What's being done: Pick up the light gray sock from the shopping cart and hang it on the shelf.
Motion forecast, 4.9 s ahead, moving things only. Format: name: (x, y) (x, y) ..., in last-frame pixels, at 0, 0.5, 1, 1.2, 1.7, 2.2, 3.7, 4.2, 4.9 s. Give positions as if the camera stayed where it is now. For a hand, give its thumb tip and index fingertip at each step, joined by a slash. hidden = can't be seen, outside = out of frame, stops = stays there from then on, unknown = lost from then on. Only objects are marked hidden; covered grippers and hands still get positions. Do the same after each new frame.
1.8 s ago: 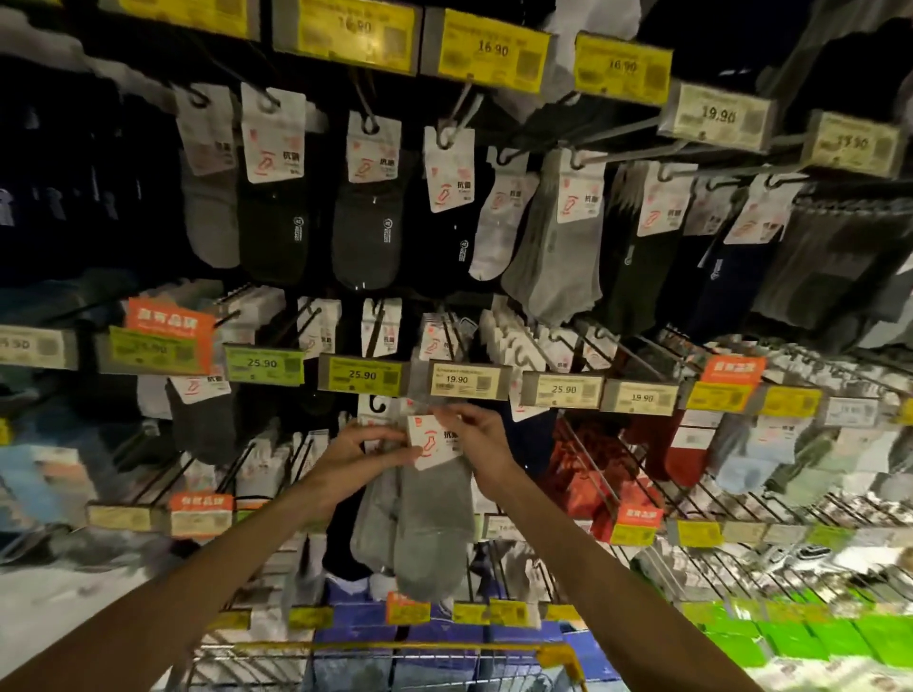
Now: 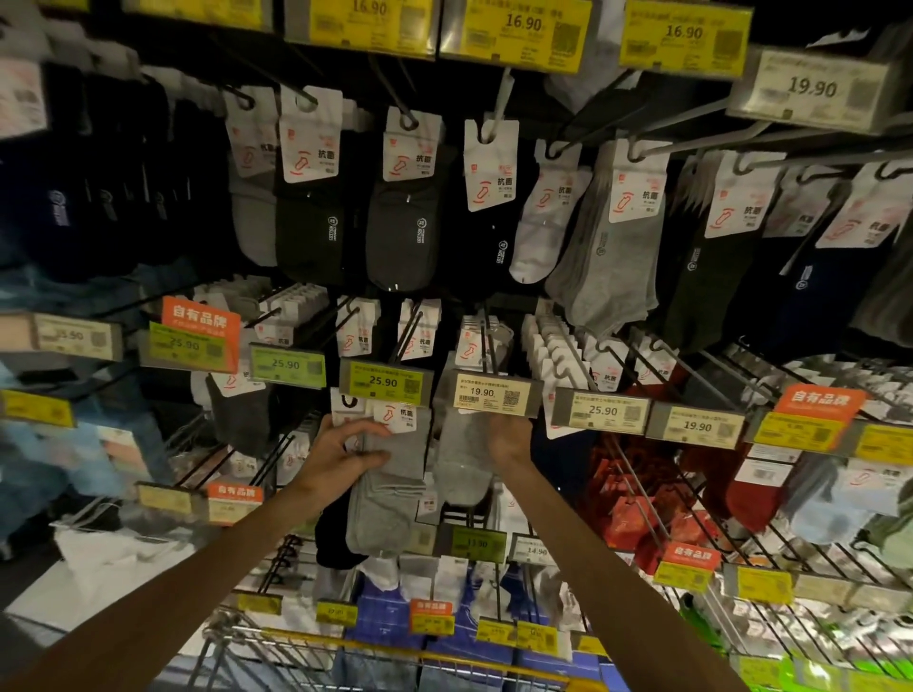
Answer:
light gray sock pair: (465, 447) (457, 421) hidden hidden hidden hidden hidden hidden hidden
light gray sock pair: (387, 489) (398, 496) (434, 514) (442, 527) (443, 528) (451, 499) (463, 429) (471, 413) (471, 413)
black sock pair with white tag: (334, 525) (333, 541) (368, 560) (375, 574) (370, 573) (382, 551) (360, 539) (329, 556) (315, 497)
left hand: (390, 461)/(395, 437) (397, 467)/(402, 430) (434, 489)/(427, 438) (445, 498)/(440, 446) (448, 514)/(449, 458) (439, 473)/(422, 434) (379, 486)/(371, 441) (366, 503)/(360, 436) (354, 458)/(366, 439)
right hand: (496, 408)/(484, 409) (472, 413)/(472, 409) (442, 466)/(451, 457) (454, 470)/(470, 459) (480, 431)/(475, 433) (486, 406)/(485, 397) (436, 455)/(434, 443) (377, 455)/(373, 449) (374, 406)/(365, 405)

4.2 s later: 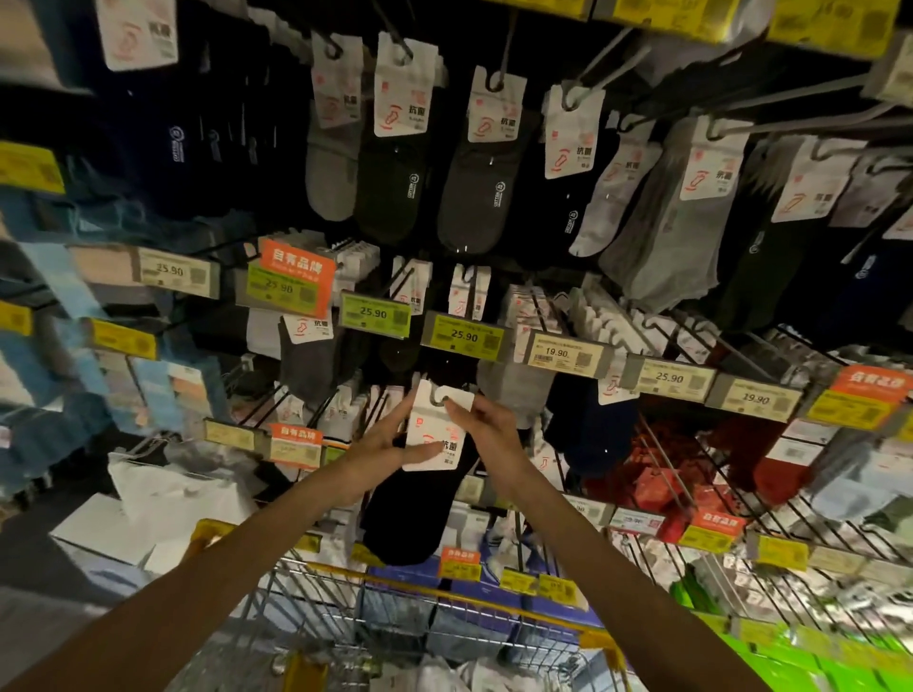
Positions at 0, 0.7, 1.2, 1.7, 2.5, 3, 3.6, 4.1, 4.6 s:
black sock pair with white tag: (418, 488) (406, 435) (419, 432) (427, 427) hidden hidden (450, 366) stops
left hand: (439, 447)/(431, 387) (429, 406)/(435, 390) (444, 394)/(449, 376) (450, 383)/(445, 366) unknown
right hand: (448, 405)/(441, 401) (449, 359)/(441, 358) (468, 354)/(461, 347) (473, 358)/(470, 344) unknown

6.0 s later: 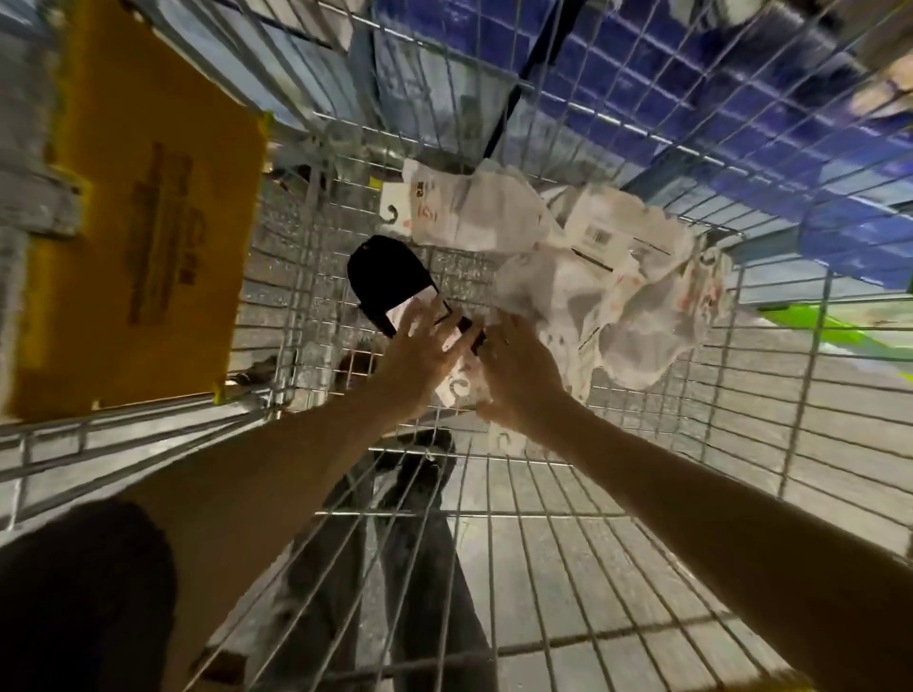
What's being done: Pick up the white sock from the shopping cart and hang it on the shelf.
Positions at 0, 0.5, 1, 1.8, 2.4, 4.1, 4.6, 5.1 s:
black sock pair with white tag: (404, 297) (371, 328) (405, 345) (402, 283) (376, 360) hidden hidden hidden
white sock pair: (549, 293) (587, 324) (553, 334) (498, 280) (429, 326) hidden hidden hidden
white sock pair: hidden hidden hidden (390, 203) (416, 266) hidden hidden hidden
left hand: (427, 367)/(475, 312) (425, 396)/(448, 309) (429, 385)/(436, 310) (396, 285)/(419, 180) (446, 328)/(444, 268) unknown
right hand: (468, 400)/(479, 318) (536, 397)/(565, 345) (560, 381)/(549, 357) (512, 343)/(500, 328) (434, 339)/(422, 347) unknown

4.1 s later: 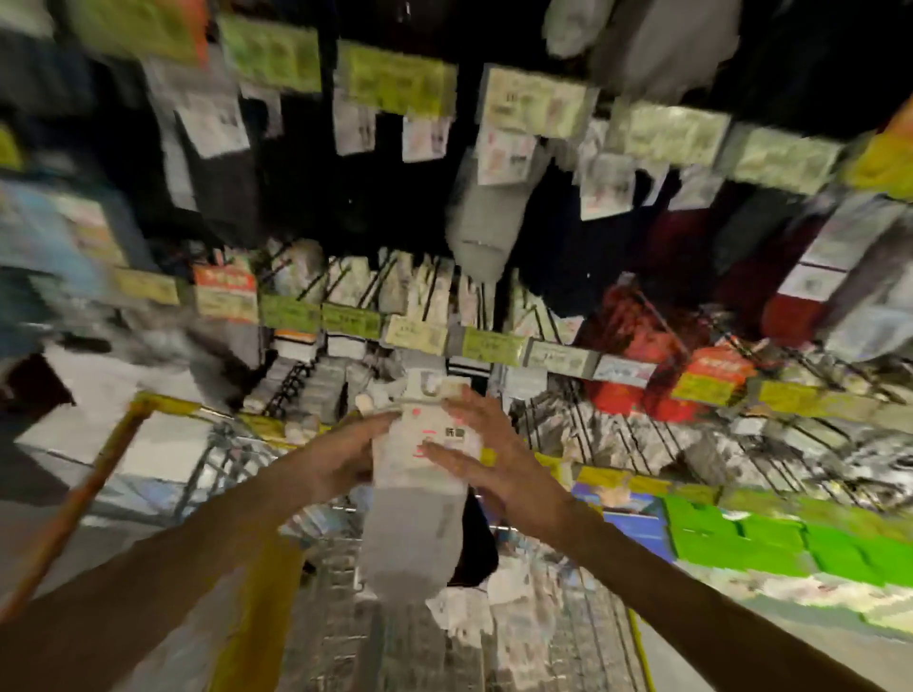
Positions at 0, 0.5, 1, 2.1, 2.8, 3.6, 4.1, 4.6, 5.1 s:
black sock pair with white tag: (475, 542) (523, 483) (612, 373) hidden (620, 26) outside outside outside outside
white sock pair: (414, 497) (601, 662) hidden hidden hidden hidden hidden hidden hidden
white sock pair: hidden hidden hidden (548, 12) outside outside outside outside outside

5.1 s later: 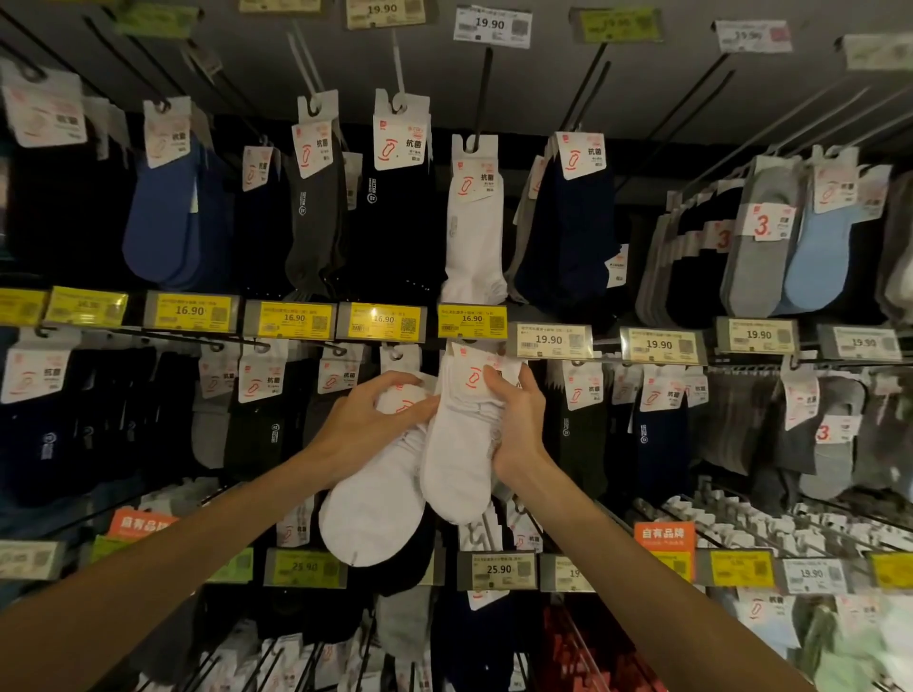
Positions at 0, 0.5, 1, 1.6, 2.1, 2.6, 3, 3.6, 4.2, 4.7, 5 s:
black sock pair with white tag: (404, 559) (381, 558) (412, 572) (424, 608) (425, 587) (405, 532) (398, 519) (393, 508) (373, 531) (436, 636) (398, 629)
white sock pair: (465, 432) (467, 427) (436, 416) stops
white sock pair: (377, 488) (366, 486) (384, 498) (426, 506) (452, 481) (464, 451) (472, 434) (471, 429) (459, 417) stops
left hand: (437, 398)/(428, 381) (406, 416)/(403, 394) (408, 425)/(373, 395) (394, 416)/(402, 422) (430, 435)/(443, 431) (407, 420)/(436, 416) (402, 416)/(434, 416) (385, 416)/(414, 417) (360, 449)/(357, 429) (423, 534)/(434, 519) (406, 602)/(416, 568)
right hand: (477, 375)/(482, 357) (473, 378)/(493, 359) (443, 428)/(440, 424) (434, 448)/(460, 428) (475, 427)/(486, 422) (488, 384)/(495, 378) (495, 371)/(495, 371) (483, 371)/(499, 363) (469, 431)/(466, 422) (453, 527)/(440, 522) (434, 532)/(424, 524)

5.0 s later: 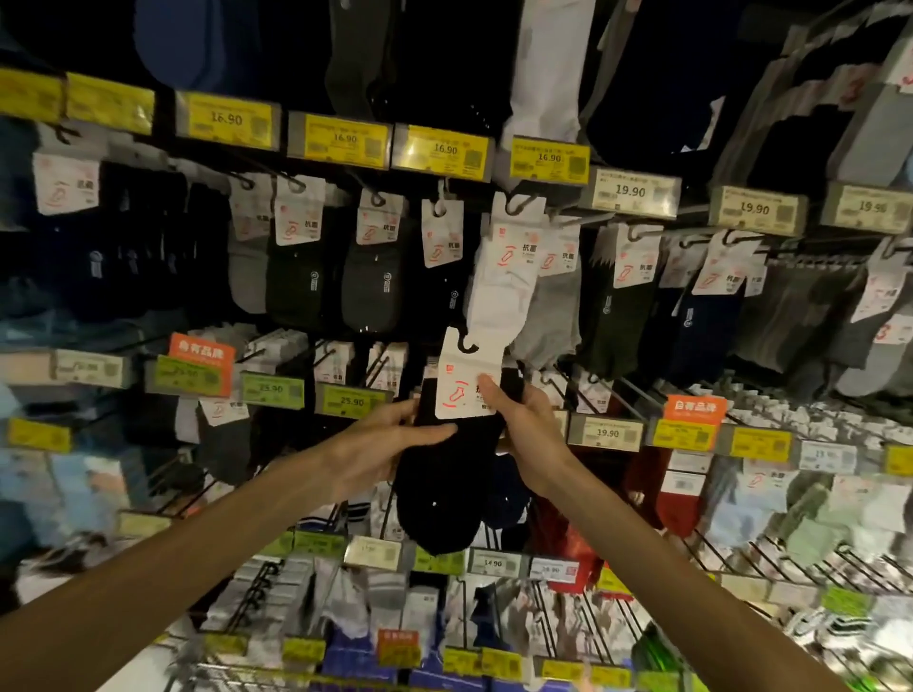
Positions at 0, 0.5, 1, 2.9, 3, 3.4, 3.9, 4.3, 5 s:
black sock pair with white tag: (447, 454) (401, 512) (364, 556) (347, 474) (346, 469) (364, 441) (366, 444) (366, 444) hidden
left hand: (455, 433)/(463, 408) (400, 525)/(405, 477) (362, 496)/(365, 508) (344, 425)/(351, 414) (347, 421)/(354, 412) unknown
right hand: (482, 378)/(471, 372) (422, 442)/(425, 431) (388, 504)/(398, 494) (380, 417)/(370, 413) (370, 414)/(370, 408) (362, 443)/(365, 436) (356, 463)/(355, 441) (385, 642)/(380, 645) outside

